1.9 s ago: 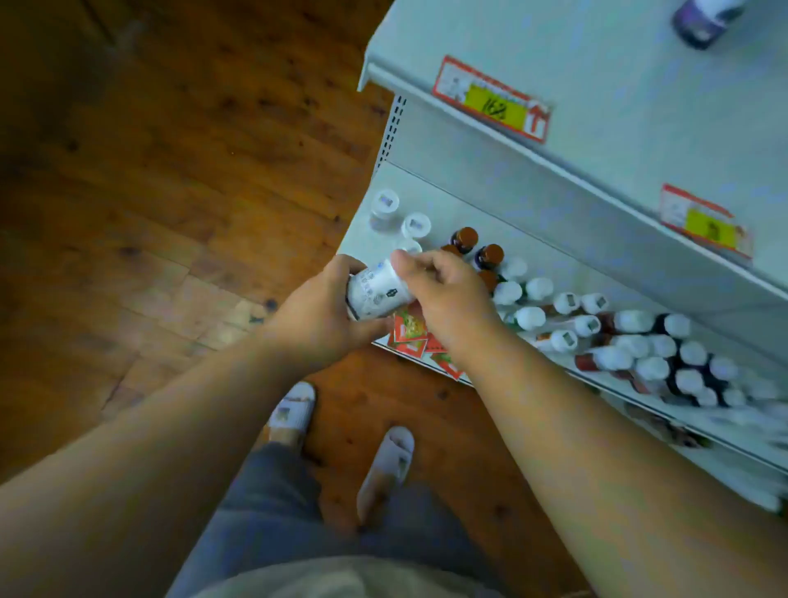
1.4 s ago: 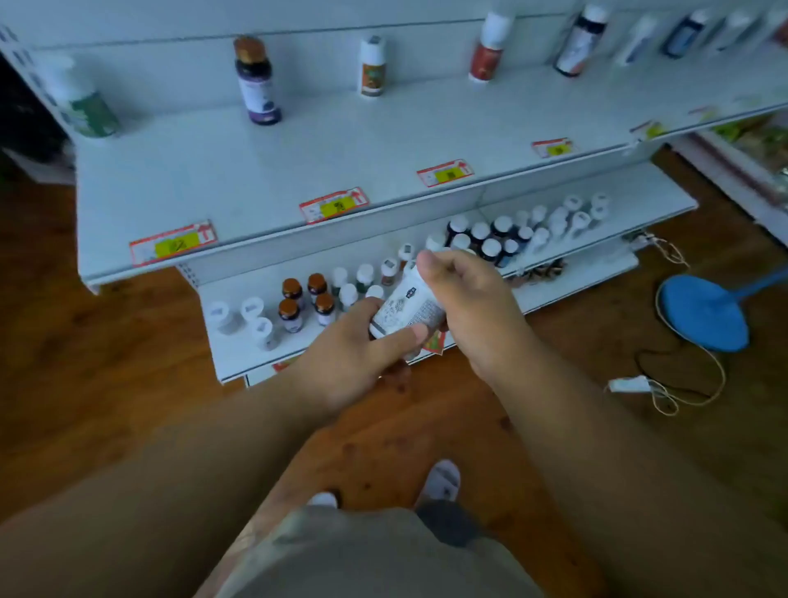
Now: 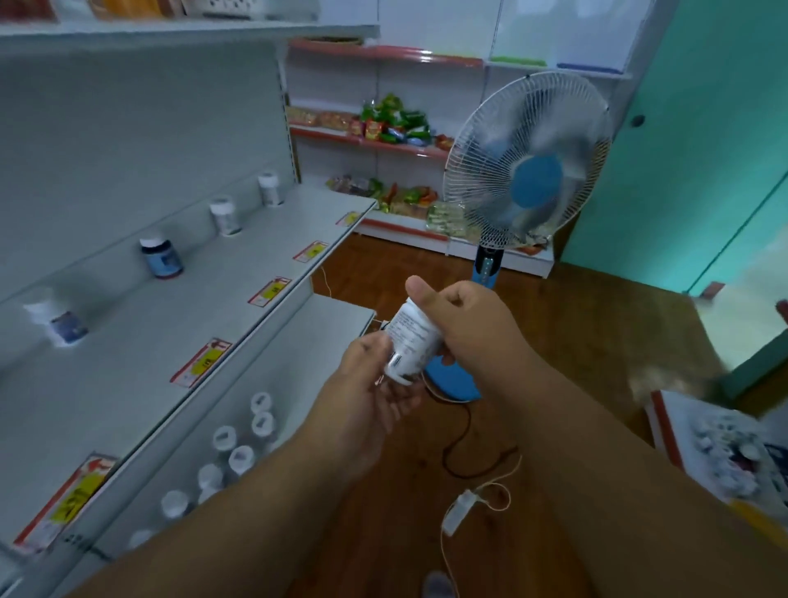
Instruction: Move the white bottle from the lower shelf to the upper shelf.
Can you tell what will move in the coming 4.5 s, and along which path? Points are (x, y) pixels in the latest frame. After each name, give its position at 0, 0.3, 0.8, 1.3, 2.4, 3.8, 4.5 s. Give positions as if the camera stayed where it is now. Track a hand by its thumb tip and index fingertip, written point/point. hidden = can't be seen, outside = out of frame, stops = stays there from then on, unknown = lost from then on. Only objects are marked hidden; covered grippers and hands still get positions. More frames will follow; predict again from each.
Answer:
white bottle: (411, 338) (384, 251) (325, 189) (307, 171) (286, 176) hidden hidden
left hand: (387, 337)/(412, 341) (357, 254)/(397, 263) (318, 188)/(318, 194) (305, 178)/(296, 177) (293, 181)/(278, 169) outside unknown
right hand: (410, 276)/(429, 311) (390, 218)/(379, 222) (325, 169)/(326, 167) (306, 171)/(304, 157) (291, 182)/(282, 165) outside unknown

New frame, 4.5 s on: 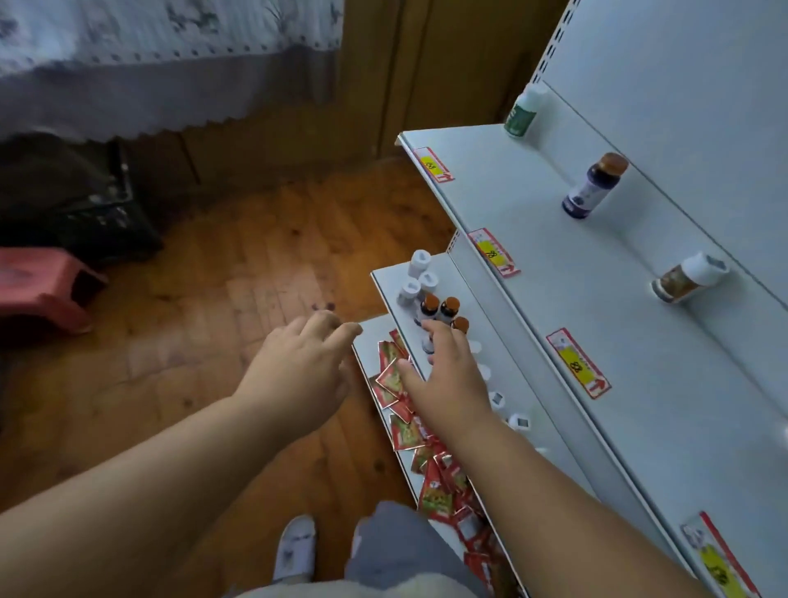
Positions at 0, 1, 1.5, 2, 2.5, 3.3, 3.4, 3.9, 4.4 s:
white bottle: (408, 293) (403, 287) (352, 247) (335, 202) (587, 567) hidden hidden hidden hidden
left hand: (348, 368)/(356, 329) (367, 285)/(375, 269) (342, 256)/(353, 232) (321, 198)/(344, 203) (552, 527)/(589, 530) unknown
right hand: (401, 355)/(422, 316) (403, 291)/(417, 282) (356, 244)/(371, 244) (373, 188)/(362, 212) outside unknown

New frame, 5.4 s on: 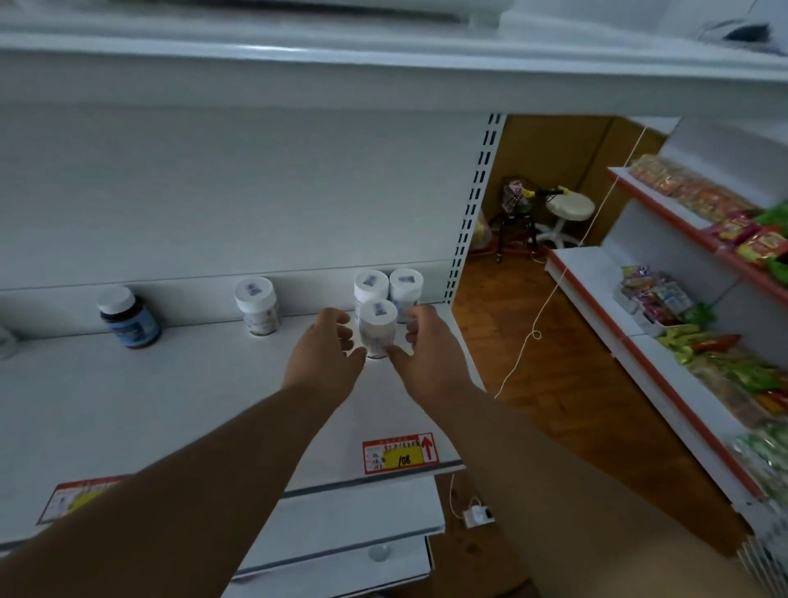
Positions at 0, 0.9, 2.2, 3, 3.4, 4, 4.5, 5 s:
left hand: (365, 349)/(346, 319) outside outside outside outside outside unknown
right hand: (381, 342)/(401, 313) outside outside outside outside outside unknown

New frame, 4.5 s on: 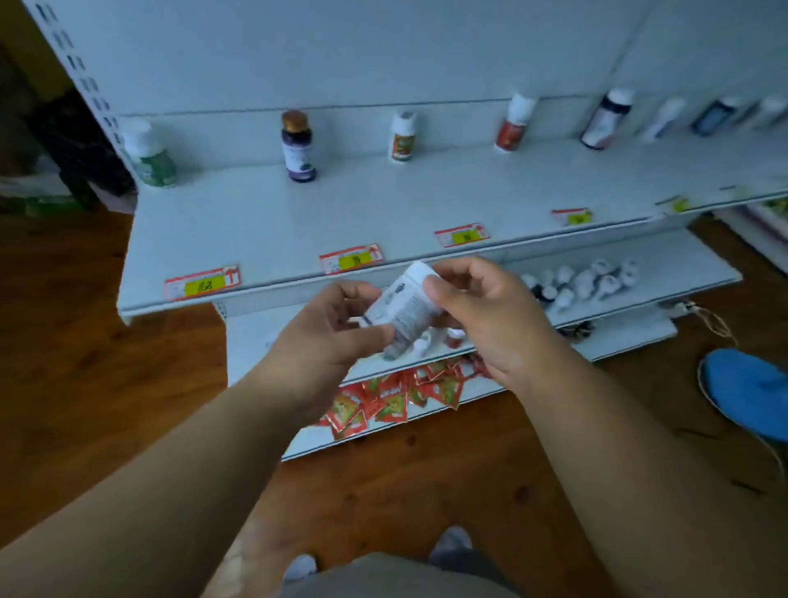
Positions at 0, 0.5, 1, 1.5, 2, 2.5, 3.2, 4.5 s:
white bottle: (404, 308) (771, 258) outside outside outside outside outside hidden
left hand: (391, 339)/(380, 305) (783, 275)/(752, 259) outside outside outside outside outside outside/(776, 184)
right hand: (424, 281)/(425, 276) outside outside outside outside outside outside outside

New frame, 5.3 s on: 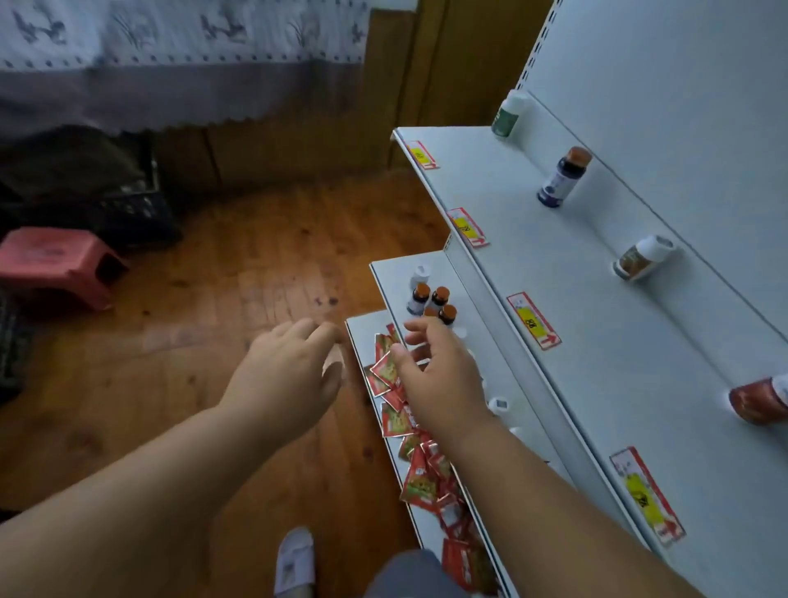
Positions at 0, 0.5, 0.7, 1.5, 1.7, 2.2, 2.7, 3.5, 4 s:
white bottle: (420, 276) (420, 276) (420, 275) (388, 269) (351, 252) (388, 221) (644, 587) hidden hidden
left hand: (341, 360)/(345, 335) (362, 266)/(364, 253) (375, 276)/(378, 264) (360, 257)/(360, 248) (332, 223)/(341, 226) (354, 167)/(377, 194) (599, 508)/(624, 575) unknown
right hand: (396, 345)/(402, 325) (383, 269)/(392, 263) (407, 268)/(414, 260) (375, 250)/(391, 241) (342, 217)/(360, 212) (373, 149)/(394, 166) outside unknown

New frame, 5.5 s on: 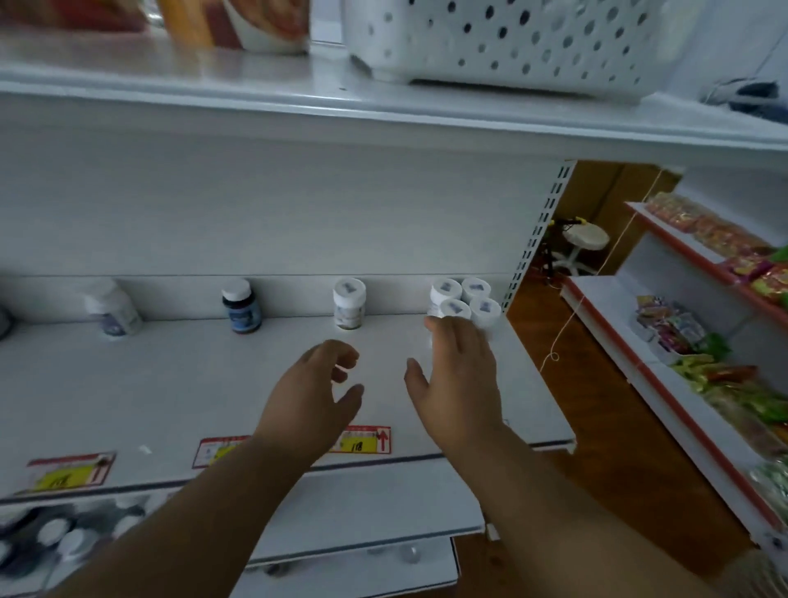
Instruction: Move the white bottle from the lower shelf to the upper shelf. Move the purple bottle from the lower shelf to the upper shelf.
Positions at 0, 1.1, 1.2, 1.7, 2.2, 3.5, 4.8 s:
left hand: (363, 389)/(360, 361) outside outside outside outside unknown
right hand: (406, 365)/(428, 325) outside outside outside outside unknown

